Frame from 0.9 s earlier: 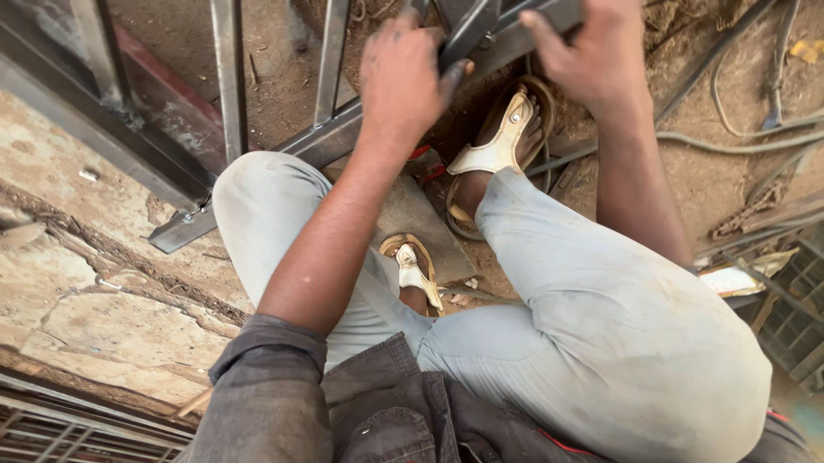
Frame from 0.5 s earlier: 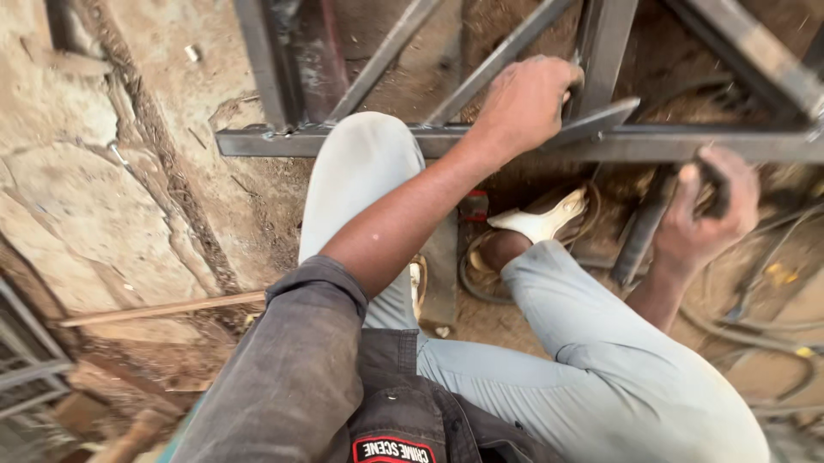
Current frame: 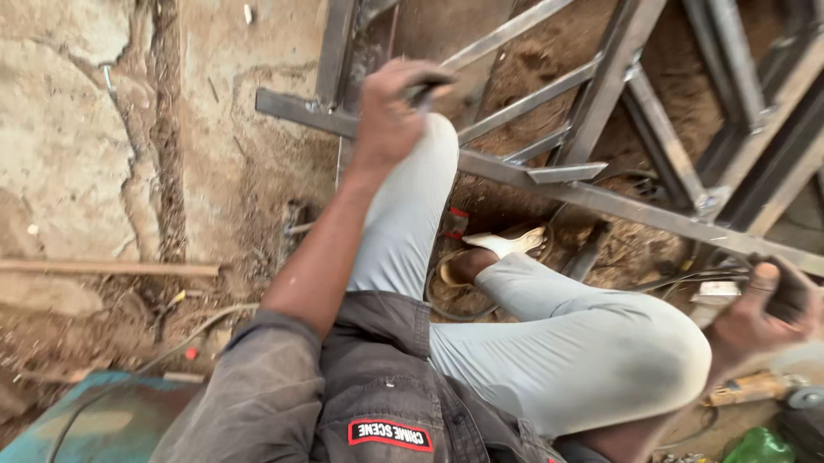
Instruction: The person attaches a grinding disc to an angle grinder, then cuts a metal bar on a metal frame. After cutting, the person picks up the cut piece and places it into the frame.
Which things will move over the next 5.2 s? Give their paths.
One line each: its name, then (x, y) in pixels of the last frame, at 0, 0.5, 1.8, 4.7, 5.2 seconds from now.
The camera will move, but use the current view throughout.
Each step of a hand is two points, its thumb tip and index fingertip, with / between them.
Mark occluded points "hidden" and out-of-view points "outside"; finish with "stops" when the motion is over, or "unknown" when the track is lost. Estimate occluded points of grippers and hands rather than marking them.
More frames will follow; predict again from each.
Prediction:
left hand: (441, 85)/(453, 76) (366, 84)/(365, 68) (546, 165)/(554, 146) unknown
right hand: (762, 260)/(770, 259) (712, 292)/(717, 289) (677, 339)/(708, 338) (679, 265)/(682, 242) unknown

